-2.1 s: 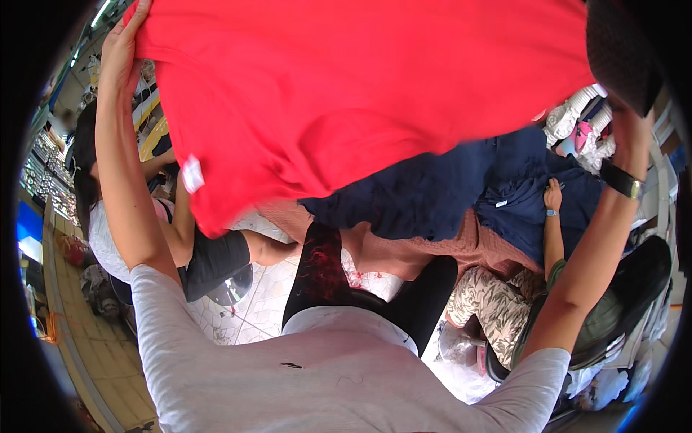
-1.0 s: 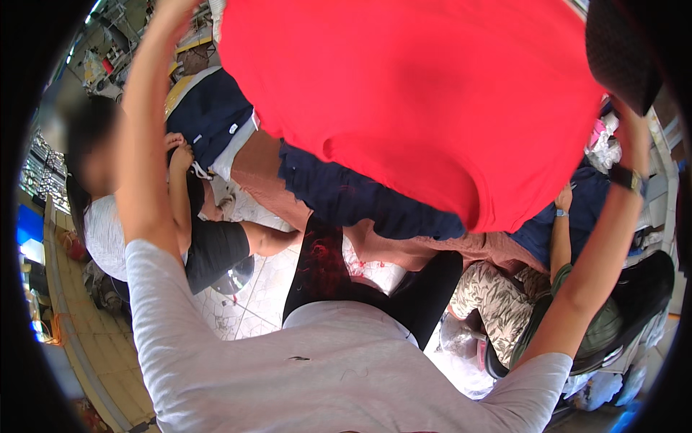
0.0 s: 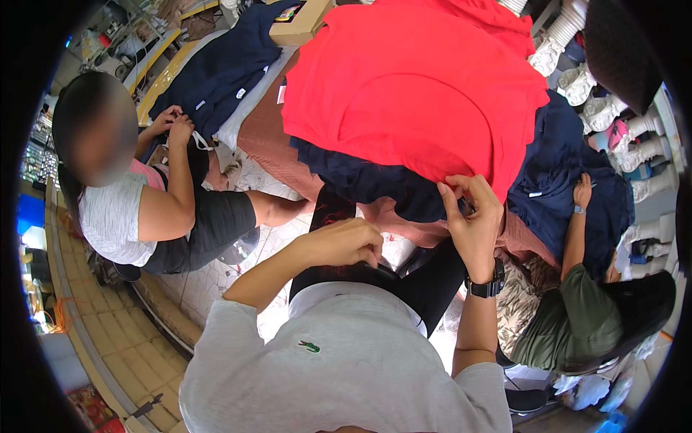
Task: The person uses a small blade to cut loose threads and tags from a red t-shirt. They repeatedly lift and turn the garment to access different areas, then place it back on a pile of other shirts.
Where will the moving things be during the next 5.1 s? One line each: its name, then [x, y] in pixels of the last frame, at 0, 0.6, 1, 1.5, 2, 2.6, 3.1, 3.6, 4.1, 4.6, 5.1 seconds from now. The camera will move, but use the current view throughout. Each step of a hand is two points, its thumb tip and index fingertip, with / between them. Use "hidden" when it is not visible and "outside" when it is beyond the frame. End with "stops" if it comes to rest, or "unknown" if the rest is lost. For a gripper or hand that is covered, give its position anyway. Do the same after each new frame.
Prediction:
red sleeveless t-shirt: [416, 92] [412, 87] [413, 86] [409, 88] [414, 85] [415, 98] [460, 47] outside [465, 9] stops
small dark thread snips: [466, 202] [425, 167] [385, 167] [375, 158] [496, 103] [556, 82] hidden [614, 139] [508, 167] [503, 204] [505, 214]
left hand: [369, 263]/[371, 259] [351, 120]/[349, 120] [367, 123]/[364, 122] [367, 125]/[366, 131] [271, 77]/[282, 80] [335, 11]/[327, 12] outside outside [405, 104]/[404, 92] [315, 67]/[296, 75] [288, 146]/[268, 142]
right hand: [446, 188]/[452, 181] [403, 157]/[411, 151] [400, 135]/[375, 149] [385, 130]/[367, 149] [523, 154]/[487, 171] [533, 73]/[537, 82] [650, 87]/[649, 95] [588, 32]/[591, 41] [471, 159]/[479, 152] [495, 202]/[502, 201] [500, 213]/[508, 203]

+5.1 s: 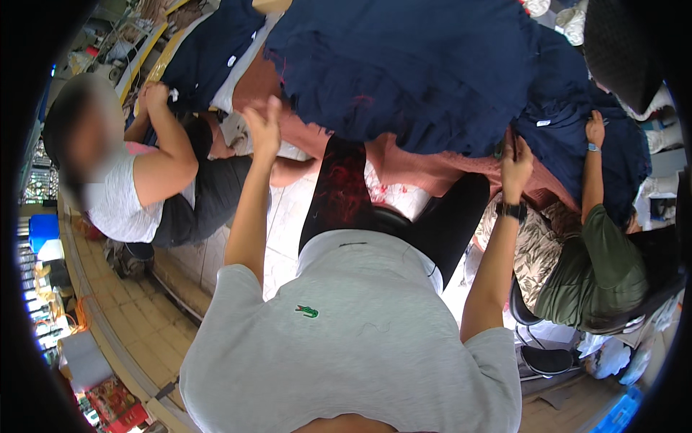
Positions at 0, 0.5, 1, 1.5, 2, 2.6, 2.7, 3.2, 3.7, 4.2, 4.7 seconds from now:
small dark thread snips: [514, 144] [495, 148] [495, 148] [495, 148] [495, 148] hidden hidden hidden hidden hidden hidden
left hand: [277, 101]/[259, 102] [375, 173]/[377, 168] [320, 143]/[324, 141] [396, 223]/[401, 201] [421, 253]/[442, 225] [326, 1]/outside [320, 2]/outside outside outside outside outside
right hand: [509, 148]/[516, 137] [328, 249]/[317, 243] [326, 240]/[312, 227] [437, 193]/[432, 192] [470, 217]/[473, 210] [526, 33]/[530, 27] [507, 8]/[512, 0] outside outside [501, 6]/[513, 3] outside/[503, 5]

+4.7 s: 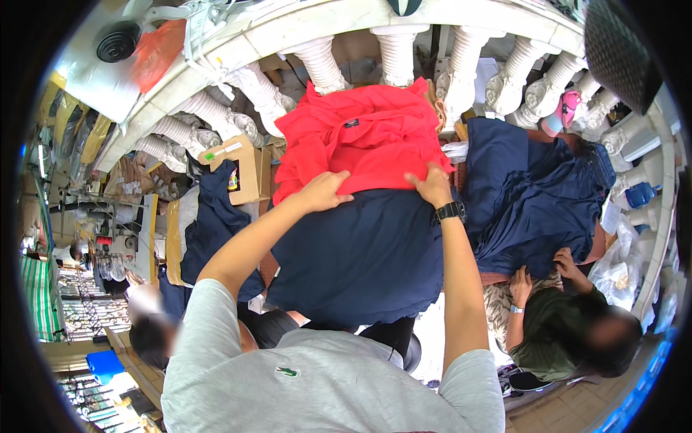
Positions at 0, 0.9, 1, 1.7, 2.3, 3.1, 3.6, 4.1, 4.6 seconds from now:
red sleeveless t-shirt: [362, 152] [346, 249] [323, 321] [355, 187] [362, 189] [341, 240] [333, 351] [353, 368] [359, 216]
left hand: [347, 198]/[347, 181] [183, 283]/[177, 271] [130, 354]/[129, 346] [280, 145]/[281, 135] [312, 147]/[313, 140] [215, 337]/[209, 325] [169, 389]/[162, 387] [172, 389]/[164, 383] [239, 196]/[222, 184]
right hand: [415, 169]/[430, 162] [460, 382]/[445, 381] [514, 420]/[494, 425] [412, 115]/[421, 112] [427, 201]/[426, 195] [499, 249]/[504, 231] [589, 390]/[586, 375] [590, 395]/[591, 360] [467, 110]/[466, 108]

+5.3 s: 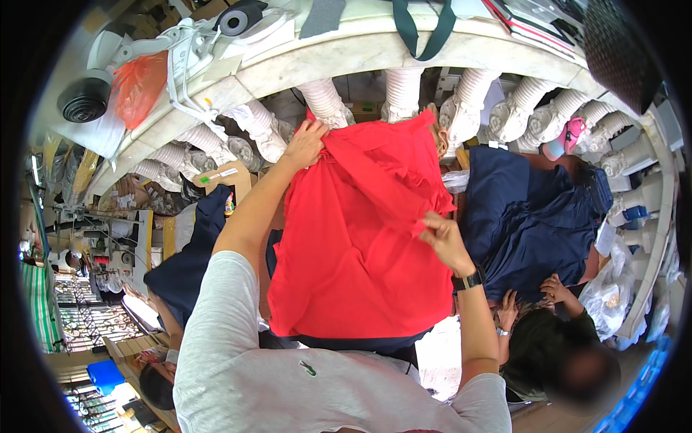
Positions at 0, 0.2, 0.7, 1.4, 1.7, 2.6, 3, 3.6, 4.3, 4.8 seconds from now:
red sleeveless t-shirt: [362, 244] [361, 250] [354, 304] outside [376, 378] [363, 294] [367, 242] [365, 243] [384, 427] [376, 327]
left hand: [315, 161]/[317, 152] [303, 178]/[308, 164] [229, 344]/[226, 333] outside [223, 410]/[211, 403] [240, 258]/[246, 242] [307, 191]/[313, 176] [269, 195]/[266, 182] [168, 425]/[160, 422] [326, 316]/[342, 292]
right hand: [419, 232]/[414, 222] [437, 262]/[433, 249] [505, 335]/[499, 321] [576, 402]/[580, 396] [546, 310]/[560, 288] [491, 217]/[483, 199] [434, 133]/[429, 120] [489, 217]/[485, 205] [534, 416]/[539, 410] [446, 302]/[450, 290]

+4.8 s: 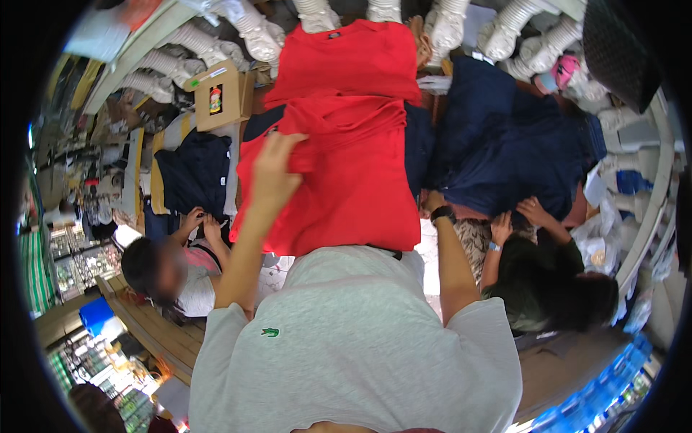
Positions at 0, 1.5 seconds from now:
red sleeveless t-shirt: [335, 184] [309, 174]
left hand: [287, 170]/[302, 138] [317, 163]/[320, 163]
right hand: [423, 208]/[428, 197] [338, 159]/[340, 154]

